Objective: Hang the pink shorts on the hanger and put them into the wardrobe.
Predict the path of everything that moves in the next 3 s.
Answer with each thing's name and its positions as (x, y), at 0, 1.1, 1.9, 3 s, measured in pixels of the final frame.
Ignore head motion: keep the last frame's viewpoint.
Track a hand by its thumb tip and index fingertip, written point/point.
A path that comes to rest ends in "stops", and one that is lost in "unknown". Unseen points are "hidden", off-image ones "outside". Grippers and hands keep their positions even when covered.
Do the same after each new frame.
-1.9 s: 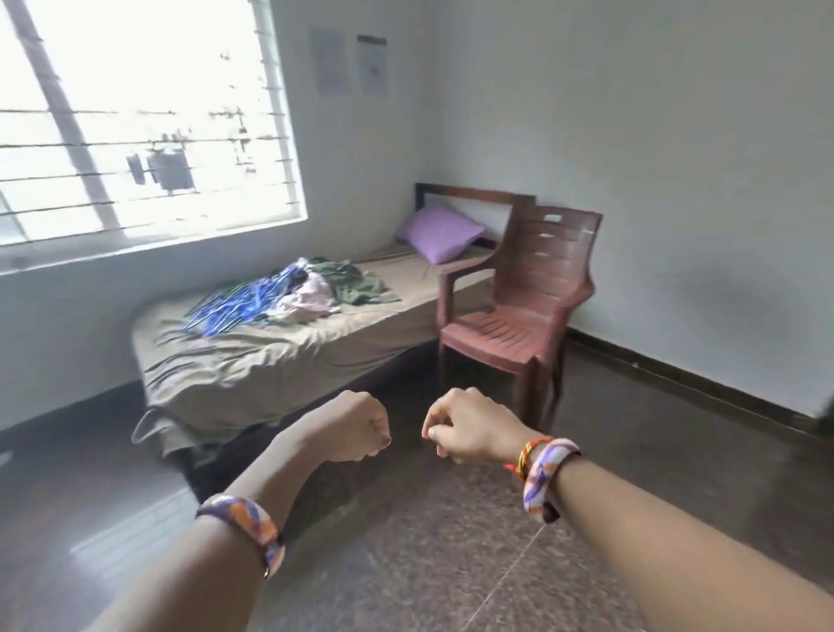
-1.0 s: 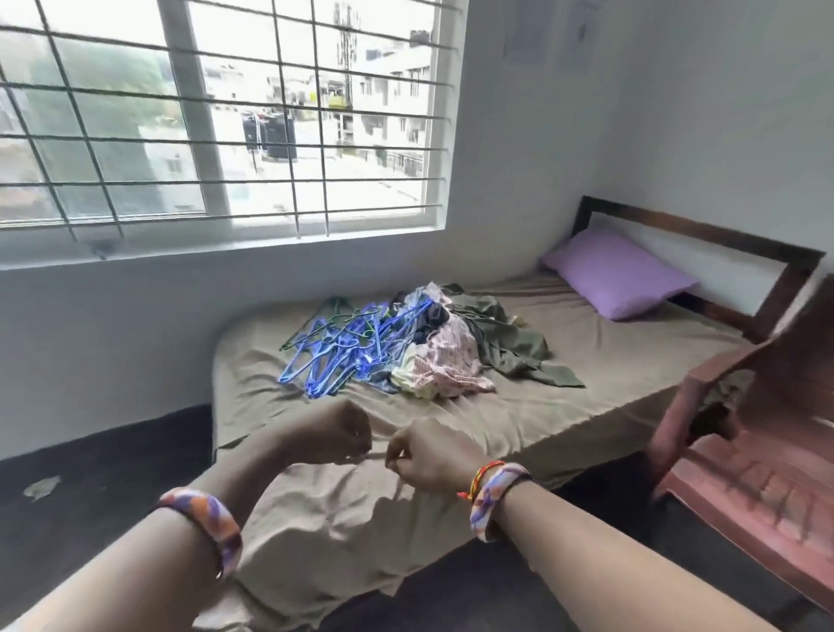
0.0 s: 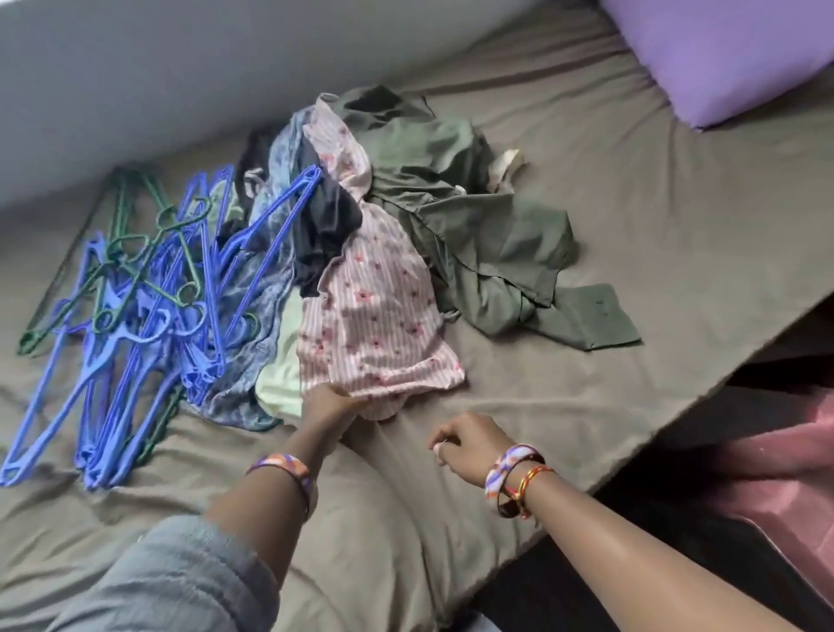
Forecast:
pink striped floral shorts: (371, 313) (317, 408) (270, 453) (330, 505)
left hand: (377, 397)/(366, 402) (253, 325)/(305, 361) (253, 515)/(265, 481) (267, 573)/(267, 505)
right hand: (440, 448)/(427, 457) (319, 588)/(304, 573) (290, 587)/(253, 589) (374, 526)/(380, 415)

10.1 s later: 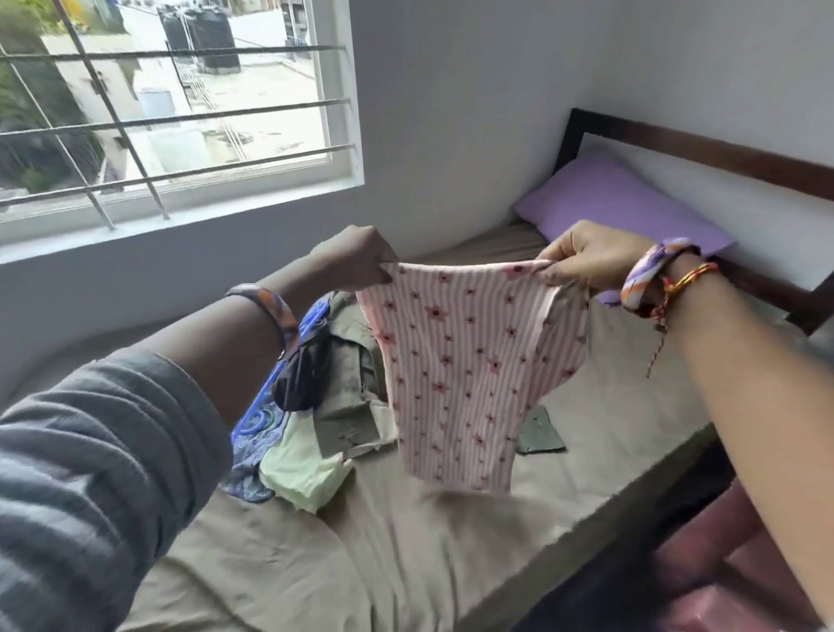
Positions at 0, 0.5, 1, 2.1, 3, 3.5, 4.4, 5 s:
pink striped floral shorts: (459, 371) (340, 497) (345, 511) (345, 511) (345, 511) (345, 511) (345, 511) (366, 507)
green plastic hanger: hidden (212, 373) (212, 373) (228, 404) (277, 489) (316, 481) (221, 612) (252, 612)
blue plastic hanger: hidden (121, 432) (121, 432) (121, 432) (188, 547) (126, 541) stops
left hand: (382, 278)/(384, 279) (158, 532)/(172, 532) (176, 484)/(187, 480) (210, 448)/(210, 443) (201, 600)/(202, 575) (142, 555)/(137, 550) (189, 567)/(217, 576) (247, 594)/(228, 594)
right hand: (543, 279)/(528, 294) (255, 618)/(271, 583) (242, 564)/(251, 555) (257, 456)/(251, 465) (286, 514)/(274, 512) (307, 511)/(295, 501) (221, 604)/(205, 612) (269, 604)/(254, 603)

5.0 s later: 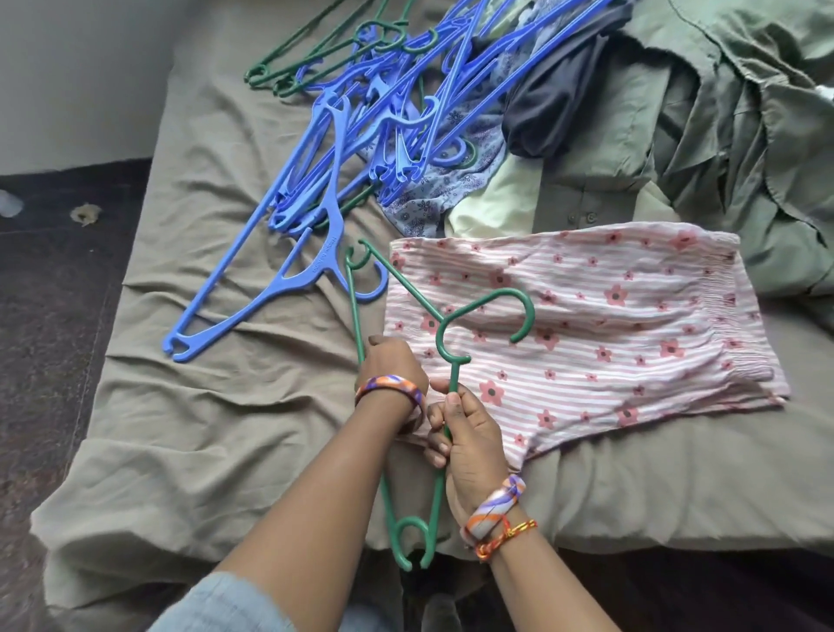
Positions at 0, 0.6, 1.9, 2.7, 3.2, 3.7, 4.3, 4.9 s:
pink striped floral shorts: (580, 332) (588, 328) (506, 351) hidden hidden hidden hidden hidden
green plastic hanger: (414, 384) (480, 361) (648, 338) hidden hidden hidden hidden hidden
left hand: (407, 359)/(384, 347) (446, 334)/(415, 286) (530, 219)/(526, 213) unknown
right hand: (443, 391)/(427, 384) (487, 375)/(473, 371) (644, 382)/(618, 372) unknown

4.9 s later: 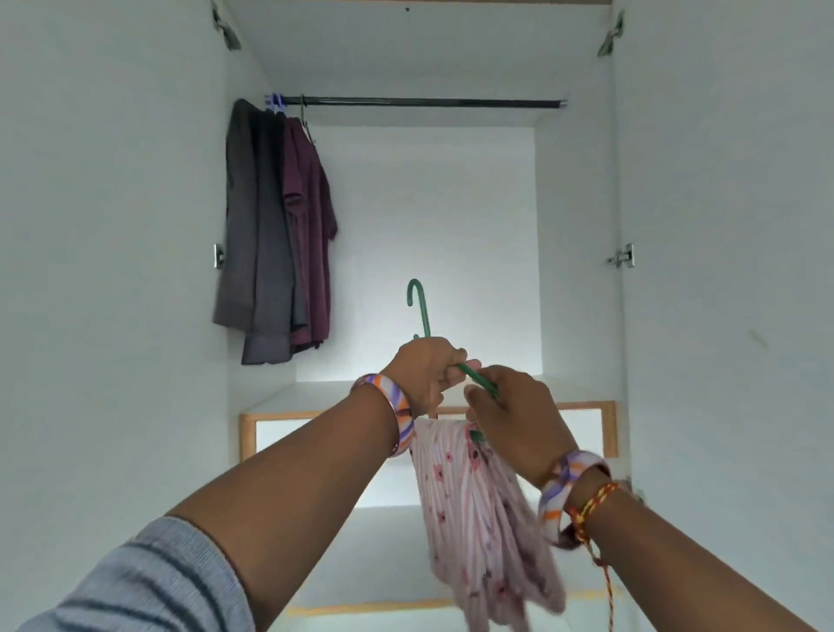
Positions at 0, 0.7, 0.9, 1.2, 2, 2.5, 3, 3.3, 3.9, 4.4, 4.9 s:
pink striped floral shorts: (480, 521) (377, 258) (364, 207) (361, 183) (365, 182) (358, 183) (353, 191) (317, 190) (326, 187) (327, 193) hidden
green plastic hanger: (440, 371) (372, 204) (358, 155) (352, 130) (352, 129) (352, 131) (341, 135) (322, 132) (325, 140) (324, 165) hidden
left hand: (458, 356)/(461, 356) (362, 213)/(357, 220) (326, 161)/(320, 167) (317, 131)/(317, 134) (314, 117)/(317, 119) (321, 116)/(324, 120) (314, 128)/(315, 131) (306, 143)/(307, 137) (316, 142)/(316, 148) (291, 200)/(295, 206) (161, 353)/(158, 363)
right hand: (469, 381)/(461, 389) (396, 205)/(386, 203) (380, 150)/(371, 148) (370, 118)/(364, 116) (370, 122)/(362, 119) (362, 119)/(358, 121) (344, 133)/(345, 131) (308, 134)/(315, 144) (324, 143)/(325, 136) (294, 193)/(283, 186) (160, 352)/(146, 351)

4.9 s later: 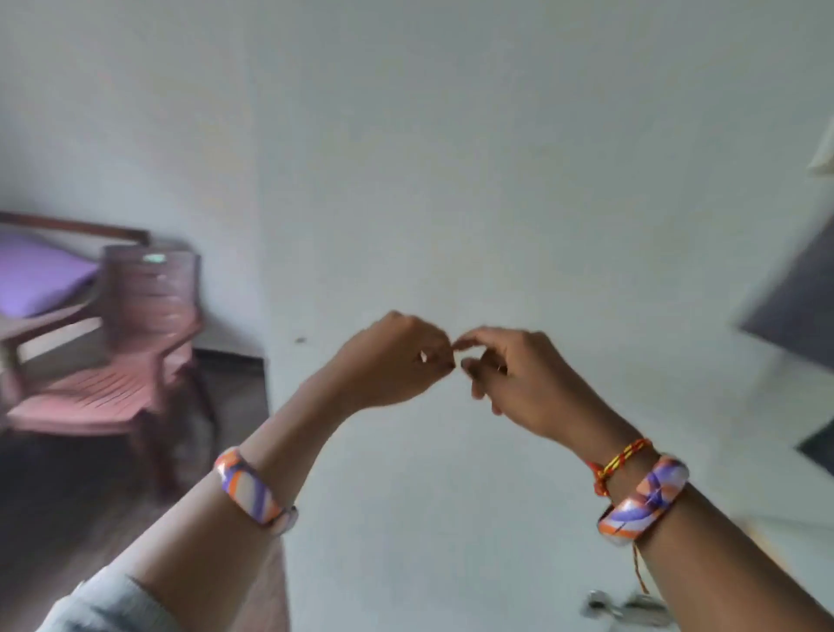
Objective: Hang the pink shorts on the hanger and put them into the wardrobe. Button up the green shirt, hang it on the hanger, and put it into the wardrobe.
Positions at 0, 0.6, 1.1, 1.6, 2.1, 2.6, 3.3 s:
left hand: (450, 363)/(451, 374) outside outside outside outside outside outside
right hand: (462, 357)/(447, 346) outside outside outside outside outside outside

